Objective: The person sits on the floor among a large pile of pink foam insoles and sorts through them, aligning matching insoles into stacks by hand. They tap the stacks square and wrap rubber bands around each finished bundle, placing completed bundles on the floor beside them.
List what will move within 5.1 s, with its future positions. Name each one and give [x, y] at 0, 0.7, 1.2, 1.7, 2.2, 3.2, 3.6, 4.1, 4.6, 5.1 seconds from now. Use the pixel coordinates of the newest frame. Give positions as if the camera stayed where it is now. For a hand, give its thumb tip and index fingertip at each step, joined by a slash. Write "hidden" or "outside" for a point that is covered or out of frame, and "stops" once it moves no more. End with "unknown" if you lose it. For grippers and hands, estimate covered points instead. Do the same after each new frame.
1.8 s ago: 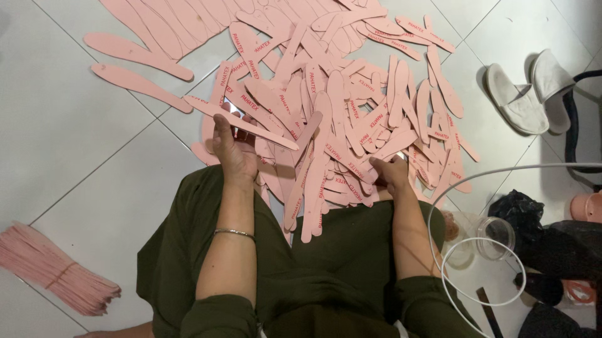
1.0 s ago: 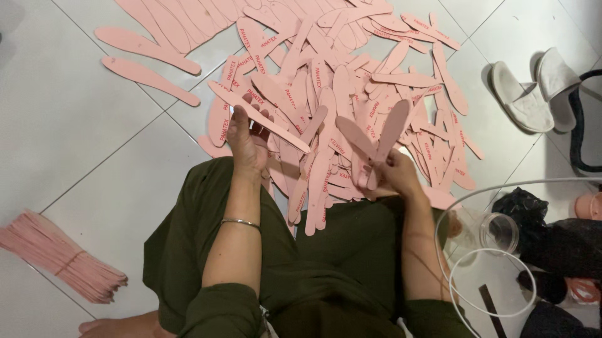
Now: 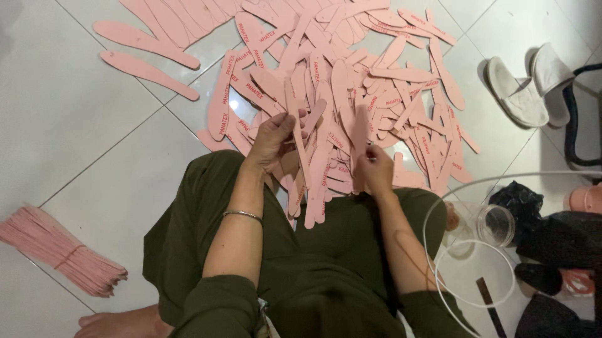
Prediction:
stack of pink insoles: [298, 133] [309, 158] [306, 149] [306, 149] [305, 149] [319, 160] [319, 157] [315, 140] [319, 134] [308, 130]
pink foam insole: [360, 146] [407, 132] [396, 157] [381, 158] [375, 160] [337, 167] [348, 166] [326, 150] hidden hidden
left hand: [292, 114]/[303, 113] [313, 142]/[327, 144] [306, 129]/[317, 131] [305, 129]/[316, 130] [306, 130]/[315, 130] [317, 148]/[334, 143] [318, 143]/[334, 139] [321, 141]/[327, 128] [315, 143]/[329, 129] [308, 138]/[315, 120]
right hand: [358, 154]/[358, 149] [402, 138]/[392, 134] [410, 147]/[382, 140] [392, 157]/[381, 153] [373, 171]/[371, 150] [343, 187]/[326, 170] [358, 168]/[357, 156] [319, 161]/[326, 134] [313, 162]/[329, 132] [318, 164]/[315, 150]

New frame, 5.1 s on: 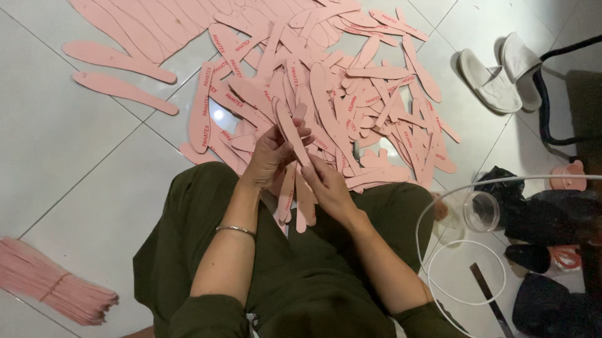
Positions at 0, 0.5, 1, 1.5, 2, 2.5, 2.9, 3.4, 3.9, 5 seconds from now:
stack of pink insoles: [293, 135] [289, 134] [277, 136] [278, 137] [301, 162] [296, 137] [292, 137] [277, 147] [269, 151] [291, 142]
pink foam insole: hidden hidden [412, 122] [409, 128] [345, 172] [304, 143] hidden hidden hidden hidden
pink foam insole: hidden hidden hidden hidden hidden hidden [423, 104] [423, 104] [422, 109] [304, 163]
left hand: [293, 143]/[298, 125] [291, 140]/[302, 132] [267, 126]/[278, 120] [270, 129]/[280, 123] [299, 151]/[313, 154] [294, 140]/[310, 134] [293, 143]/[302, 130] [270, 134]/[284, 124] [260, 134]/[279, 132] [277, 127]/[302, 127]
right hand: [306, 168]/[301, 154] [300, 160]/[300, 157] [400, 134]/[412, 133] [410, 132]/[414, 131] [372, 154]/[360, 153] [304, 169]/[313, 147] [303, 170]/[307, 149] [301, 164]/[296, 149] [413, 126]/[432, 114] [309, 185]/[314, 164]

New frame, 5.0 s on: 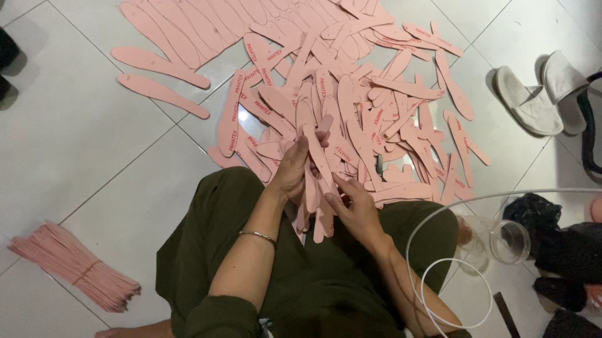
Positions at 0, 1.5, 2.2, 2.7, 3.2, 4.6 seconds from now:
stack of pink insoles: [314, 150] [307, 156] [273, 176] hidden hidden [300, 127]
left hand: [301, 135]/[325, 136] [322, 150]/[321, 154] [264, 156]/[268, 164] unknown
right hand: [328, 195]/[335, 174] [314, 198]/[340, 158] [342, 218]/[340, 201] [422, 243]/[428, 230] [395, 265]/[398, 243] [383, 137]/[384, 122]

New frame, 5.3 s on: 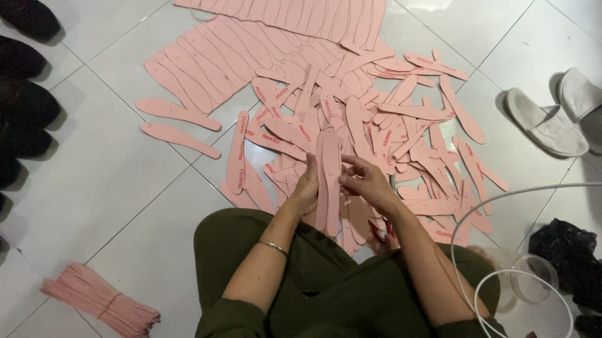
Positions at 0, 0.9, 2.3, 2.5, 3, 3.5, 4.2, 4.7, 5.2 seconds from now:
stack of pink insoles: [328, 182] [325, 190] [311, 159] [310, 160] [306, 156] [301, 161] [300, 163] [283, 151] [301, 161]
pair of pink insoles: hidden hidden hidden hidden [368, 187] [424, 148] [342, 200] [386, 167] [382, 152]
left hand: [307, 151]/[340, 162] [329, 169]/[343, 200] [313, 174]/[310, 170] [313, 175]/[310, 171] [310, 169]/[307, 165] [311, 168]/[309, 163] [311, 167]/[311, 163] [291, 162]/[275, 152] [315, 184]/[288, 163]
right hand: [342, 177]/[339, 159] [335, 189]/[339, 149] [350, 191]/[351, 179] [351, 201]/[367, 174] [360, 172]/[363, 169] [452, 135]/[452, 132] [346, 196]/[339, 189] [381, 165]/[378, 161] [402, 148]/[380, 149]

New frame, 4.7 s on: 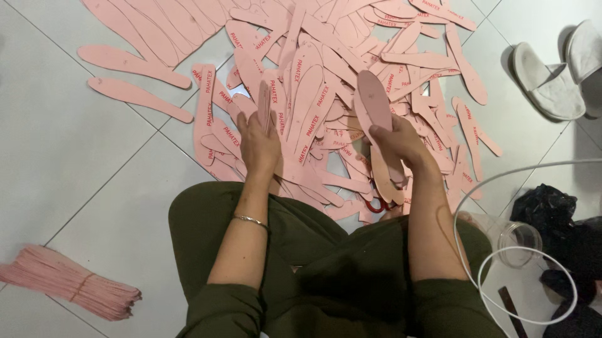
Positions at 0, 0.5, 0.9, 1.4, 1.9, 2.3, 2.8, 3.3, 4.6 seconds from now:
stack of pink insoles: [265, 113] [286, 124] [299, 130] [230, 78] [285, 117] [306, 133] [301, 127] [214, 99] [278, 134]
pair of pink insoles: [379, 131] [376, 115] [379, 113] [374, 145] [372, 145] hidden hidden hidden hidden
pink foam insole: hidden [257, 124] [272, 127] [221, 73] [182, 88] stops
fanned bunch of pink insoles: [307, 115] [307, 115] [307, 115] [307, 115] [306, 119] [332, 120] [369, 81] [298, 134] hidden
left hand: [275, 125]/[256, 113] [302, 150]/[271, 126] [298, 148]/[285, 133] [259, 120]/[247, 109] [293, 124]/[263, 110] [320, 139]/[316, 129] [323, 130]/[320, 104] [245, 109]/[235, 92] [302, 129]/[296, 121]
right hand: [373, 129]/[370, 125] [397, 111]/[373, 111] [401, 112]/[364, 108] [364, 132]/[370, 111] [309, 151]/[334, 116] [321, 141]/[327, 132] [367, 114]/[378, 94] [344, 147]/[356, 110] [328, 142]/[328, 137]

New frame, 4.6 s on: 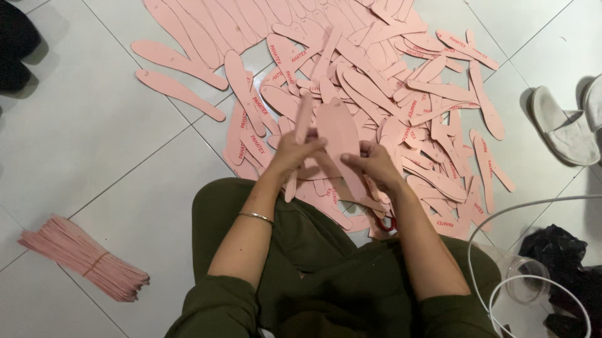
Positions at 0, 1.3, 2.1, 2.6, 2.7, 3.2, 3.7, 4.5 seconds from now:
stack of pink insoles: [298, 143] [299, 137] [279, 131] [274, 130] [271, 130] [249, 117] [243, 116] [270, 125]
pink foam insole: [337, 141] [328, 146] [328, 148] [319, 149] [314, 152] [308, 153] [306, 152] [314, 129]
pink foam insole: hidden hidden [347, 134] [371, 126] [370, 129] [346, 145] [350, 144] [350, 138]
left hand: [322, 140]/[317, 133] [320, 134]/[314, 135] [300, 116]/[295, 115] [283, 121]/[284, 120] [282, 122]/[280, 123] [273, 130]/[269, 130] [268, 129]/[263, 129] [283, 111]/[290, 106]
right hand: [345, 157]/[345, 152] [337, 164]/[332, 149] [355, 141]/[349, 135] [373, 132]/[370, 125] [371, 133]/[368, 125] [354, 161]/[345, 145] [368, 158]/[352, 140] [349, 161]/[347, 142]

